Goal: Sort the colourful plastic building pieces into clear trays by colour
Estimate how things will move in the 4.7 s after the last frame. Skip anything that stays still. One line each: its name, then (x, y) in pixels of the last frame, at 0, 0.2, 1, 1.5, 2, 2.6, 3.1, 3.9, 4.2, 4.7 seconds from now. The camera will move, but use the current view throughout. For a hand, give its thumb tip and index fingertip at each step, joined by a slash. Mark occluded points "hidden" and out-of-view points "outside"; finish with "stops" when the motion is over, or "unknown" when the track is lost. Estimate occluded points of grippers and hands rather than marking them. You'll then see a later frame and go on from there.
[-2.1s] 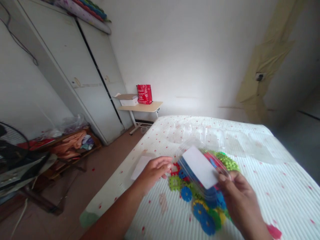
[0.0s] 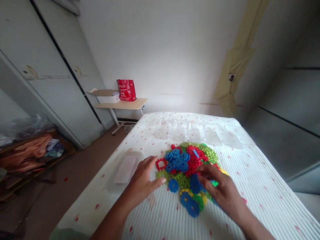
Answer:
pile of colourful plastic building pieces: (189, 171) (189, 171) (196, 172) (197, 170) (195, 165) (197, 171) (197, 177) (194, 174) (193, 172) (199, 175)
left hand: (160, 176)/(156, 156) (177, 188)/(168, 154) (189, 200)/(184, 160) (187, 187)/(189, 160) (188, 175)/(188, 153) (194, 173)/(199, 159) (184, 159)/(181, 147) (192, 167)/(184, 147) (189, 162)/(184, 148) (204, 168)/(202, 150)
right hand: (201, 179)/(198, 172) (228, 182)/(230, 163) (215, 189)/(210, 162) (208, 184)/(206, 158) (199, 167)/(201, 148) (204, 165)/(200, 152) (208, 151)/(210, 146) (191, 161)/(193, 145) (189, 160)/(188, 144) (207, 166)/(202, 154)

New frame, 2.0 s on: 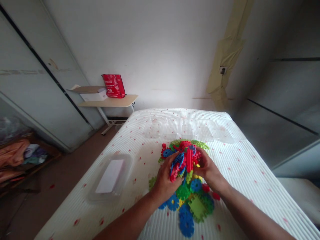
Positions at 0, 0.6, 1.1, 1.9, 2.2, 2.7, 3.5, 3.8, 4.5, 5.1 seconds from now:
pile of colourful plastic building pieces: (185, 168) (187, 175) (188, 180) (185, 176) (183, 176) (190, 178) (188, 179) (185, 178) (190, 175) (185, 182)
left hand: (179, 176)/(178, 153) (184, 175)/(190, 160) (174, 160)/(171, 147) (183, 167)/(175, 146) (180, 163)/(175, 147) (195, 168)/(193, 149) (178, 174)/(173, 152) (180, 174)/(181, 153) (187, 188)/(199, 167) (165, 144)/(163, 141)
right hand: (190, 168)/(191, 147) (195, 164)/(192, 151) (199, 149)/(202, 143) (182, 161)/(184, 143) (180, 161)/(179, 142) (198, 164)/(193, 152) (197, 182)/(196, 156) (186, 181)/(188, 153) (199, 169)/(191, 153) (189, 151)/(191, 141)

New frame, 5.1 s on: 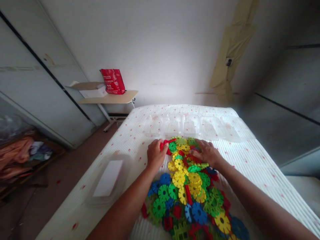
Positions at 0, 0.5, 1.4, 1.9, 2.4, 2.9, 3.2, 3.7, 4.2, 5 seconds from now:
pile of colourful plastic building pieces: (187, 185) (183, 184) (195, 185) (192, 190) (190, 189) (183, 182) (189, 183) (185, 186) stops
left hand: (166, 143)/(164, 140) (176, 146)/(175, 142) (214, 188)/(219, 170) (176, 162)/(176, 153) (184, 166)/(182, 154) (181, 164)/(180, 148) (185, 180)/(194, 160) (165, 147)/(164, 143) (168, 140)/(167, 137) (174, 146)/(173, 138)
right hand: (192, 151)/(194, 140) (175, 154)/(179, 138) (208, 167)/(203, 153) (234, 204)/(231, 173) (211, 200)/(205, 168) (183, 181)/(177, 163) (198, 177)/(185, 165) (192, 149)/(193, 142) (175, 152)/(178, 137) (173, 156)/(173, 138)

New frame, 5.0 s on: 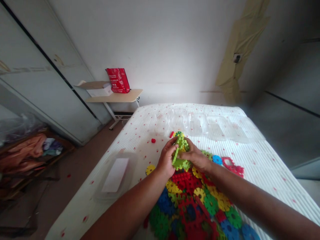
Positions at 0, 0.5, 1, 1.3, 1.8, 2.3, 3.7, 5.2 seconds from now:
pile of colourful plastic building pieces: (189, 187) (197, 189) (201, 194) (196, 193) (190, 183) (187, 178) (182, 175) (187, 173)
left hand: (179, 146)/(178, 138) (193, 179)/(192, 163) outside/(209, 219) outside/(204, 235) (184, 202)/(195, 190) (164, 214)/(165, 178) (177, 165)/(175, 154) outside/(197, 206)
right hand: (178, 156)/(178, 138) (200, 187)/(198, 156) (233, 216)/(218, 185) outside/(229, 219) (209, 209)/(202, 185) (217, 200)/(217, 169) (189, 158)/(186, 149) (205, 234)/(198, 194)

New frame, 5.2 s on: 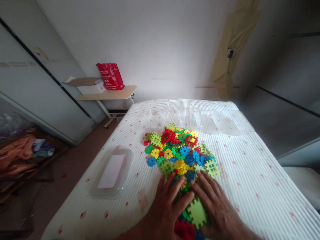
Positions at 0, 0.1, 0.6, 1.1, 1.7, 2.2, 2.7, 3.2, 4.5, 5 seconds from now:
pile of colourful plastic building pieces: (182, 165) (182, 164) (178, 158) (180, 160) (178, 162) (178, 165) (178, 166) (182, 170) stops
left hand: outside/(191, 194) (188, 228)/(189, 187) (177, 153)/(172, 136) (158, 139)/(153, 134) (162, 133)/(163, 135) (168, 128)/(167, 128) (169, 130)/(168, 128) (182, 153)/(181, 145) (164, 141)/(166, 142) (164, 127)/(166, 119)
right hand: (199, 219)/(192, 184) (192, 211)/(188, 177) (183, 154)/(185, 131) (187, 136)/(189, 133) (172, 132)/(174, 129) (166, 133)/(169, 128) (163, 137)/(161, 133) (184, 163)/(178, 146) (179, 146)/(181, 150) (185, 124)/(182, 117)

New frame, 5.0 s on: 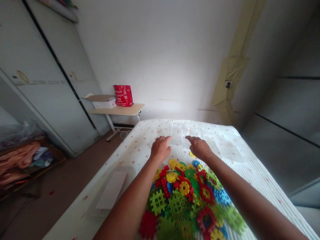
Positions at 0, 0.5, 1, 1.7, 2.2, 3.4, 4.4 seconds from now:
left hand: (169, 147)/(171, 139) (174, 145)/(171, 144) (172, 154)/(170, 151) (174, 153)/(170, 151) (185, 151)/(185, 139) (186, 155)/(188, 150) (161, 172)/(164, 169)
right hand: (189, 146)/(186, 139) (178, 145)/(183, 136) (198, 149)/(196, 150) (189, 165)/(193, 164) (201, 152)/(200, 142) (240, 158)/(232, 156) (232, 185)/(224, 179)

